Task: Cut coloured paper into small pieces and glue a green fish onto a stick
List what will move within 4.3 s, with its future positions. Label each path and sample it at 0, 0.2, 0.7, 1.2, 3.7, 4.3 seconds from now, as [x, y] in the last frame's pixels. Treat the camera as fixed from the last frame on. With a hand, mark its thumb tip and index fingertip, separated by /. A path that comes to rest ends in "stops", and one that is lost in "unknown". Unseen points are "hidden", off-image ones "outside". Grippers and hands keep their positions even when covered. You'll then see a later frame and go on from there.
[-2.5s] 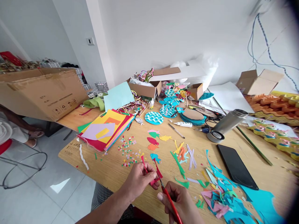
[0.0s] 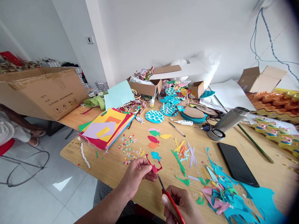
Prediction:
red-handled scissors: [168, 195] [167, 194] [167, 192] [167, 192] outside [194, 219]
small red paper piece: [155, 169] [155, 170] [156, 172] [156, 172] [187, 192] [180, 194]
left hand: [156, 166]/[153, 170] [156, 167]/[153, 171] [158, 168]/[154, 172] [158, 169]/[154, 173] [193, 196]/[185, 195] [179, 197]/[178, 195]
right hand: [157, 197]/[165, 205] [157, 194]/[165, 203] [156, 189]/[163, 200] [157, 191]/[164, 201] [192, 215]/outside [181, 219]/outside

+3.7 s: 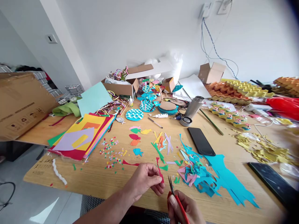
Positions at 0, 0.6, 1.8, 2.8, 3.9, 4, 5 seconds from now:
red-handled scissors: [177, 199] [170, 198] [163, 192] [155, 189] [155, 188] [155, 189] [167, 192]
small red paper piece: [161, 177] [157, 181] [153, 175] [147, 172] [146, 172] [147, 172] [149, 175]
left hand: [166, 179]/[161, 179] [156, 183]/[156, 182] [156, 177]/[152, 178] [149, 174]/[145, 176] [149, 174]/[145, 176] [150, 174]/[146, 177] [150, 177]/[147, 179]
right hand: [167, 195]/[172, 208] [159, 201]/[169, 204] [153, 191]/[160, 198] [146, 186]/[154, 196] [146, 186]/[154, 196] [146, 188]/[155, 196] [157, 186]/[159, 200]

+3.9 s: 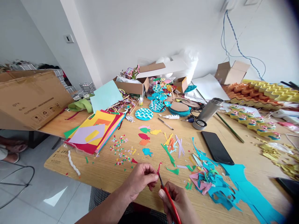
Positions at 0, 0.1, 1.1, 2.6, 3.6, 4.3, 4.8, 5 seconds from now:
red-handled scissors: [166, 192] [167, 192] [180, 197] [132, 185] [134, 185] [135, 185] stops
small red paper piece: [158, 174] [158, 174] [161, 177] [123, 168] [126, 167] [127, 167] [126, 170] [126, 170]
left hand: [161, 176]/[157, 178] [162, 176]/[157, 178] [163, 180]/[159, 181] [123, 167]/[123, 169] [125, 165]/[126, 168] [127, 166]/[127, 169] stops
right hand: [157, 188]/[165, 199] [157, 190]/[165, 199] [169, 189]/[171, 204] [123, 181]/[129, 192] [125, 181]/[132, 191] [126, 181]/[133, 191] [126, 182]/[133, 193] [126, 183]/[133, 194]

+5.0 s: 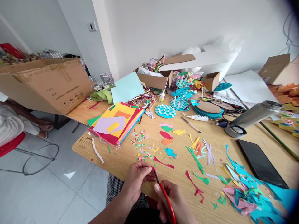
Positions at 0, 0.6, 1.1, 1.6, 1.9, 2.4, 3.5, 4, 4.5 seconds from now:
left hand: [153, 167]/[153, 170] [155, 167]/[154, 170] [155, 167]/[154, 170] [155, 167]/[154, 171] [155, 167]/[154, 171] [156, 167]/[155, 168] [157, 172]/[156, 176] [157, 172]/[155, 177] [156, 172]/[154, 178]

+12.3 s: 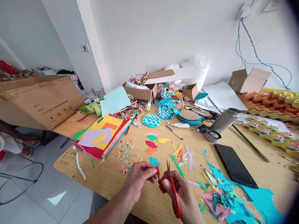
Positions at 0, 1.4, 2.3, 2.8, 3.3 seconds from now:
red-handled scissors: [172, 183] [167, 193] [168, 194] [183, 208] outside
tapered red paper strip: [158, 172] [159, 175] [161, 177] [177, 187] [190, 199]
left hand: [159, 170]/[158, 172] [160, 170]/[159, 175] [163, 173]/[162, 178] [181, 183]/[177, 189] [196, 194]/[190, 196]
right hand: [161, 180]/[164, 184] [156, 191]/[164, 201] [158, 189]/[166, 201] [171, 199]/[178, 213] [203, 213]/[193, 223]

